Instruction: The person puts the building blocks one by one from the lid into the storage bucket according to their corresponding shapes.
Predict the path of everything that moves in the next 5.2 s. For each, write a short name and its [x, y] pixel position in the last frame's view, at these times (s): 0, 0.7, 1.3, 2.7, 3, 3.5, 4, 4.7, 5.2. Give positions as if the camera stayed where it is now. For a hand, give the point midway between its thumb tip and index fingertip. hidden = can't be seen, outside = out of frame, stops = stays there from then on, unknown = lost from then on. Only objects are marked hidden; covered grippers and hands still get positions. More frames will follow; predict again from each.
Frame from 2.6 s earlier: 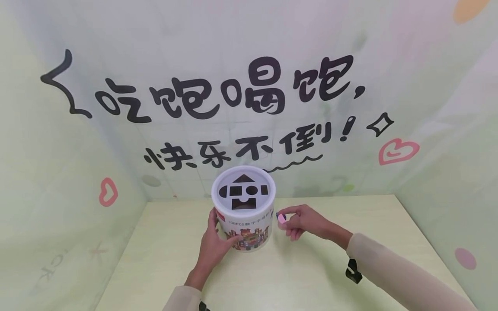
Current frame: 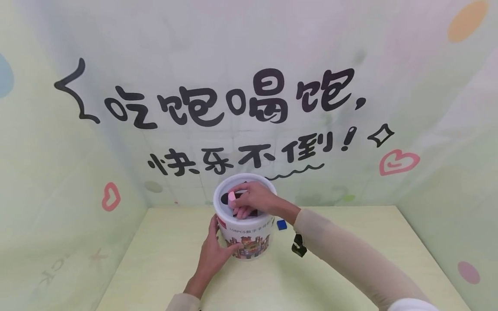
right hand: [223, 200] [217, 197] [235, 187] [277, 195] [279, 205] [275, 216] [273, 222] [271, 225] [272, 218]

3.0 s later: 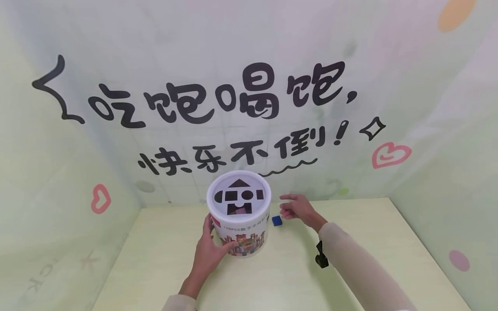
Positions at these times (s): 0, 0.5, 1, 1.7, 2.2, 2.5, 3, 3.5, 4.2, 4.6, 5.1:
blue square block: [277, 220] [277, 220] [275, 221] [275, 219] [274, 213] [274, 207] [274, 201] [275, 196] [275, 186] [269, 185] [261, 187]
right hand: [273, 201] [270, 213] [268, 219] [266, 222] [267, 215] [267, 209] [266, 202] [267, 197] [267, 186] [261, 185] [253, 187]

